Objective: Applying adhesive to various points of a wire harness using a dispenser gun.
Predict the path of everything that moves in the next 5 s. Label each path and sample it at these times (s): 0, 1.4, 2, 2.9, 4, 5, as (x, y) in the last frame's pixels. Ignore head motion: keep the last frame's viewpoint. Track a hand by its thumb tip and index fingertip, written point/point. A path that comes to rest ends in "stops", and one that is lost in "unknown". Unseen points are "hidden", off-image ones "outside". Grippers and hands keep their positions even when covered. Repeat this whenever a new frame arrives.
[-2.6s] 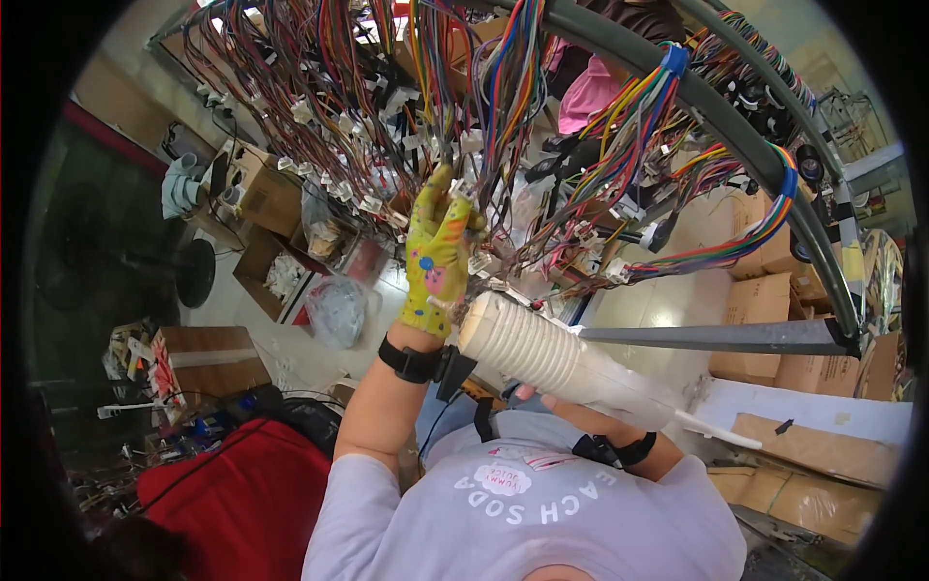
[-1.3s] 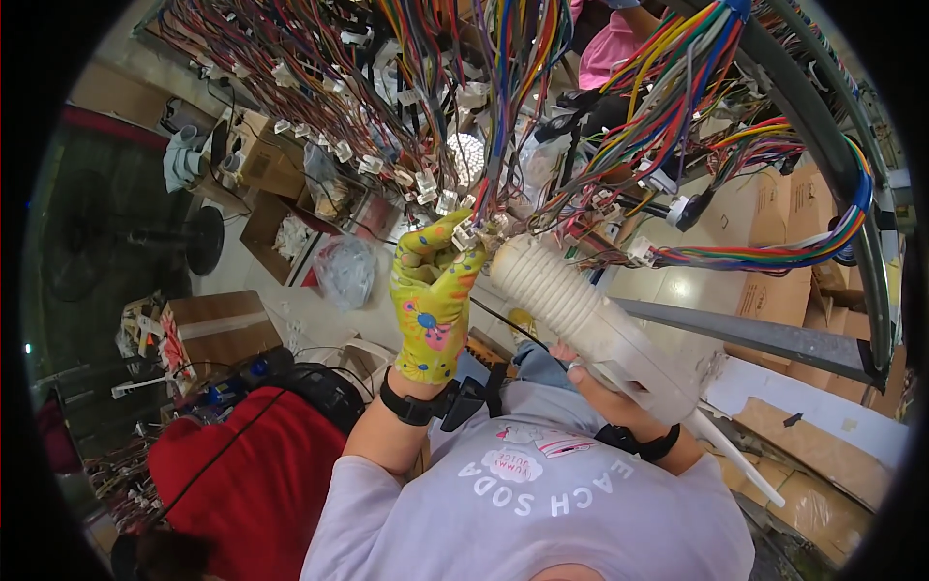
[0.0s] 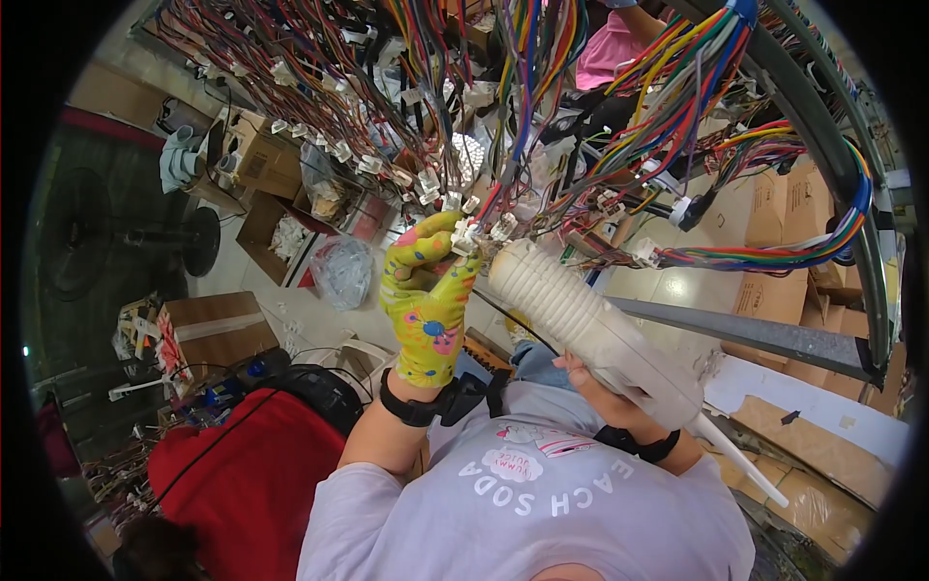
white hot glue gun: (598, 331) (600, 335) (600, 337) (637, 332) (610, 320) (618, 324)
multicolored wire harness with white connectors: (515, 123) (517, 121) (515, 121) (505, 109) (550, 106) (504, 117)
left hand: (473, 263)/(439, 241) (472, 258)/(439, 239) (470, 261)/(439, 240) (402, 219)/(390, 192) (425, 234)/(442, 207) (464, 234)/(468, 185)
right hand: (565, 382)/(567, 352) (576, 389)/(577, 367) (577, 389)/(580, 366) (605, 408)/(610, 325) (602, 391)/(592, 342) (601, 381)/(600, 352)

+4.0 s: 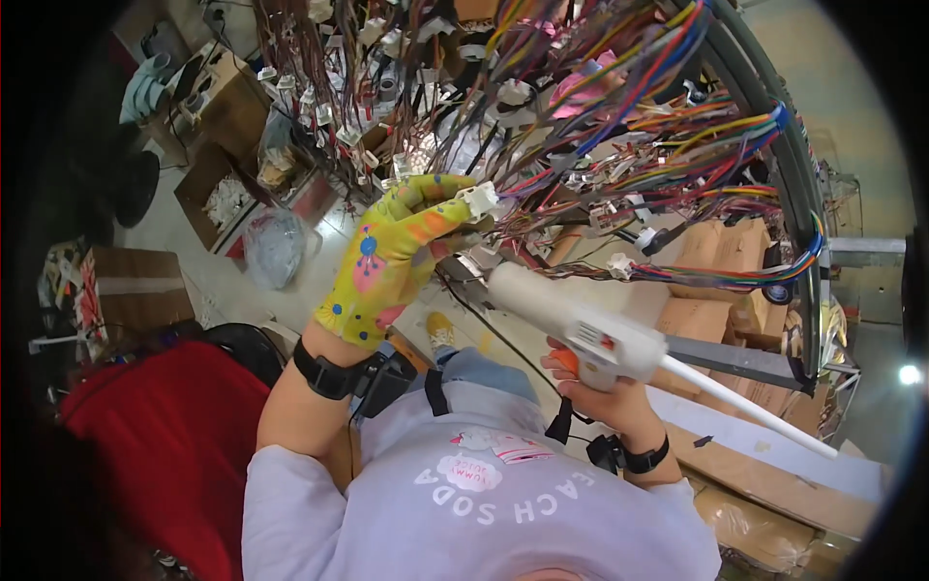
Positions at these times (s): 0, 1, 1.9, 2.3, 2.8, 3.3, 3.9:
white hot glue gun: (578, 322) (597, 322) (592, 330) (588, 335) (583, 338) stops
multicolored wire harness with white connectors: (598, 128) (611, 116) (622, 115) (627, 108) (586, 108) (581, 103) (575, 109)
left hand: (455, 204)/(468, 185) (485, 215)/(487, 173) (479, 220)/(483, 177) (479, 229)/(497, 192) (462, 228)/(488, 203) (463, 233)/(481, 203) (444, 230)/(477, 204)
right hand: (564, 387)/(561, 340) (577, 372)/(583, 344) (563, 378)/(570, 351) (559, 382)/(568, 352) (562, 375)/(568, 359) (570, 380)/(570, 359) (569, 374)/(570, 350)

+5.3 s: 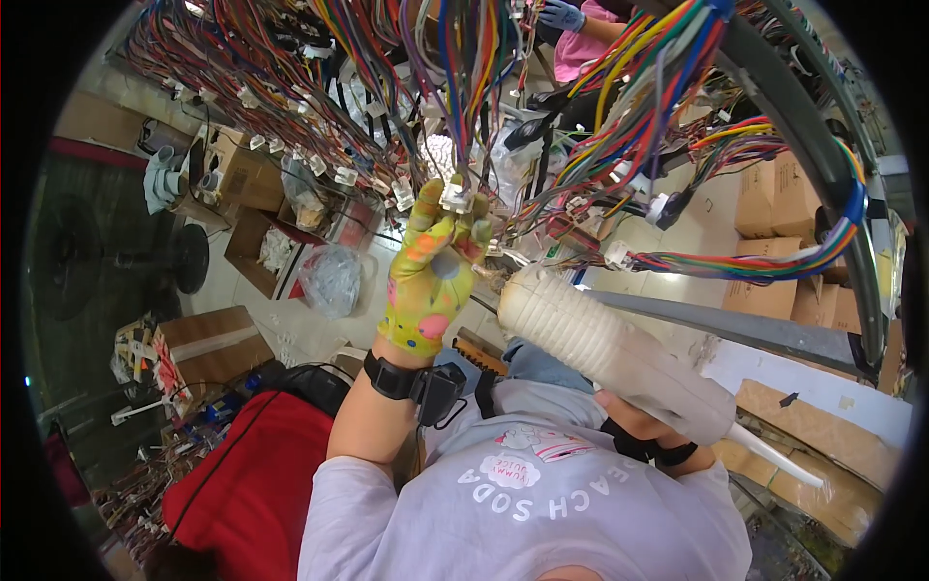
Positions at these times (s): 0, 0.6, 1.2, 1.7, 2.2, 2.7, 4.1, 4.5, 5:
white hot glue gun: (615, 352) (647, 385) (662, 311) (599, 267) (463, 193) (456, 241) (578, 255) (656, 341) (647, 378)
multicolored wire harness with white connectors: (627, 128) (574, 123) (618, 156) hidden hidden hidden hidden (625, 139) (628, 156)
left hand: (439, 233)/(441, 186) (546, 234)/(567, 219) (531, 309)/(527, 248) (530, 323)/(512, 282) (527, 283)/(513, 243) (533, 271)/(527, 232) (555, 275)/(534, 244) (527, 282)/(509, 255) (532, 302)/(503, 269)
right hand: (598, 396)/(610, 355) (629, 403)/(626, 376) (643, 366)/(641, 329) (610, 359)/(607, 321) (572, 314)/(548, 248) (559, 349)/(549, 283) (527, 373)/(513, 350) (633, 388)/(631, 358) (614, 419)/(623, 389)

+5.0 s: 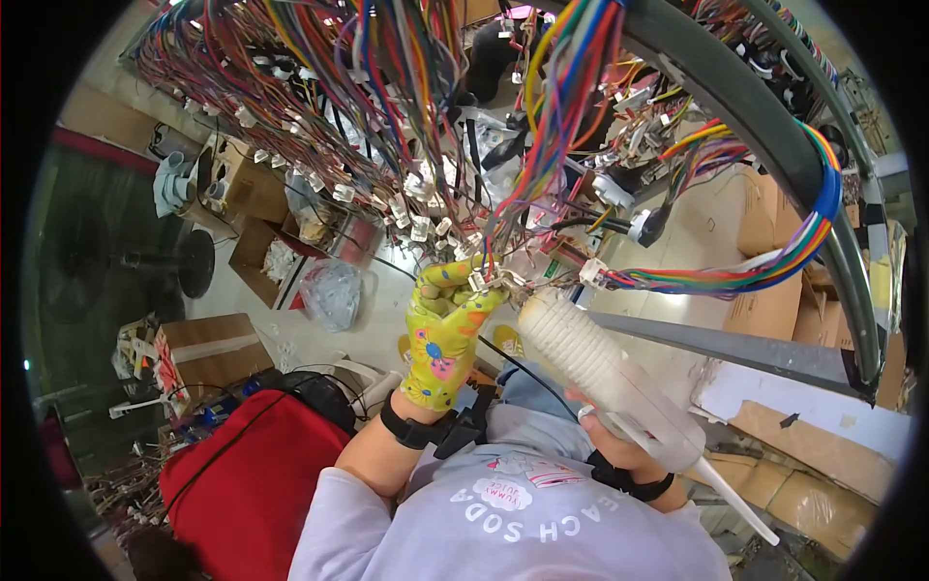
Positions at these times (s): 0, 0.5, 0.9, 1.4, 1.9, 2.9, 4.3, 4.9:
multicolored wire harness with white connectors: (546, 153) (523, 149) (523, 150) (518, 148) (516, 151) (527, 155) (514, 157) (509, 156)
left hand: (489, 299)/(462, 269) (487, 296)/(458, 270) (490, 295)/(460, 268) (488, 291)/(461, 265) (490, 293)/(464, 264) (486, 295)/(465, 264) (453, 290)/(491, 275) (448, 288)/(490, 276)
right hand: (580, 419)/(587, 388) (584, 397)/(572, 385) (584, 405)/(574, 386) (582, 399)/(577, 381) (577, 402)/(575, 378) (581, 399)/(578, 382) (580, 408)/(577, 385) (580, 407)/(579, 386)

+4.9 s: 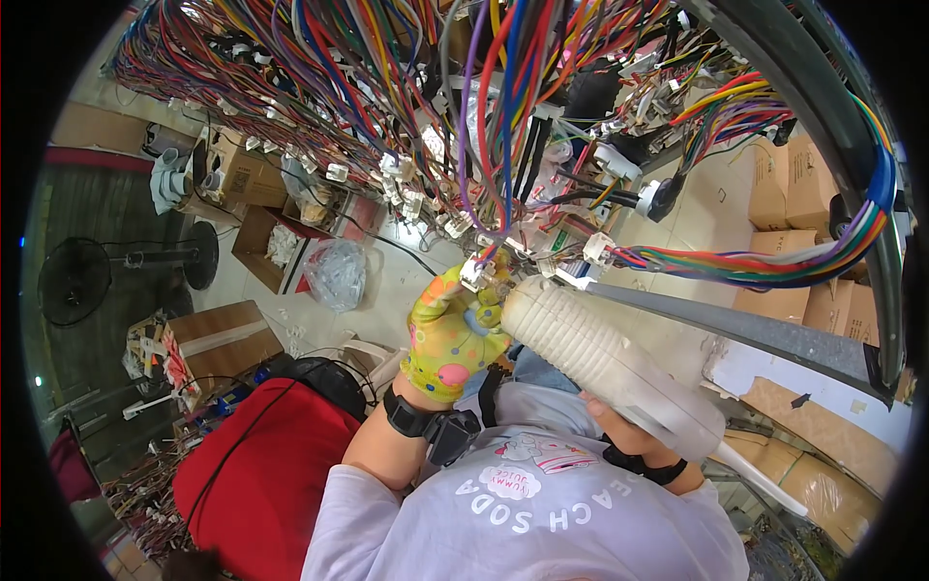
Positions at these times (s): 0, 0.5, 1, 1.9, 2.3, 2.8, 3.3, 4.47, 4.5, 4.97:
multicolored wire harness with white connectors: (502, 123) (501, 125) (504, 127) (512, 130) (548, 144) (569, 146) (551, 147) stops
left hand: (440, 276)/(487, 259) (438, 275)/(487, 258) (432, 285)/(487, 262) (479, 289)/(462, 248) (494, 290)/(455, 263) (487, 293)/(455, 268) (487, 291)/(455, 263) (492, 297)/(460, 270) (492, 298)/(460, 270) (487, 291)/(455, 264)

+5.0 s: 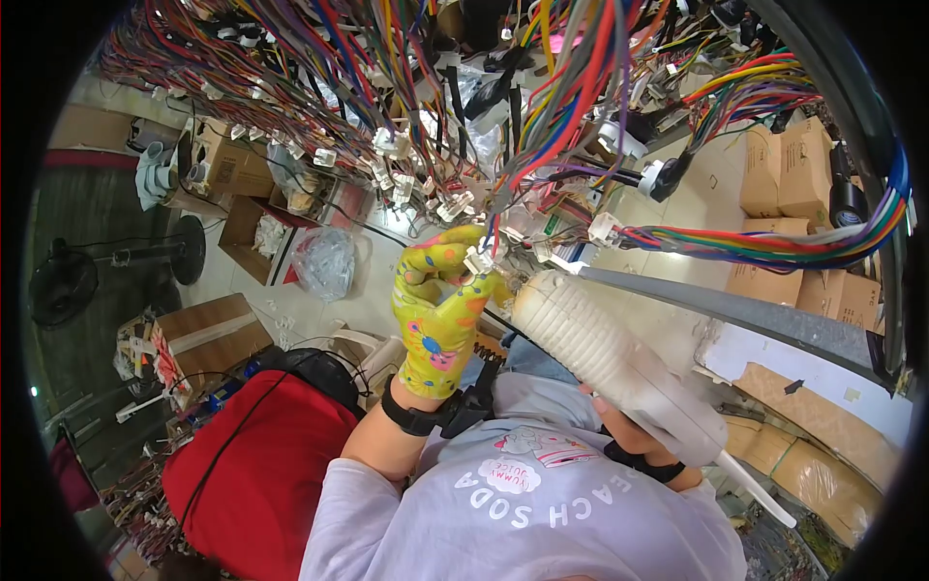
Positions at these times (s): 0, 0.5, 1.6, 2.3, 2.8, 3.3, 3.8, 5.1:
white hot glue gun: (620, 366) (624, 365) (656, 381) (604, 380) (588, 373) (537, 336) stops
multicolored wire harness with white connectors: (385, 73) (385, 73) (385, 73) (385, 73) (425, 85) (327, 176) (286, 214) (260, 240)
multicolored wire harness with white connectors: (563, 119) (550, 119) (541, 84) (590, 117) stops
left hand: (488, 281)/(453, 252) (486, 288)/(455, 250) (493, 248)/(497, 204) (469, 234)/(474, 223) (439, 212)/(454, 209) (416, 290)/(424, 269) (424, 302)/(428, 274) (416, 300)/(422, 268)
right hand: (599, 396)/(591, 371) (597, 397)/(600, 381) (616, 417)/(630, 383) (578, 421)/(594, 379) (566, 413)/(578, 369) (540, 378)/(537, 347) (534, 374)/(528, 346) (528, 369)/(524, 346)

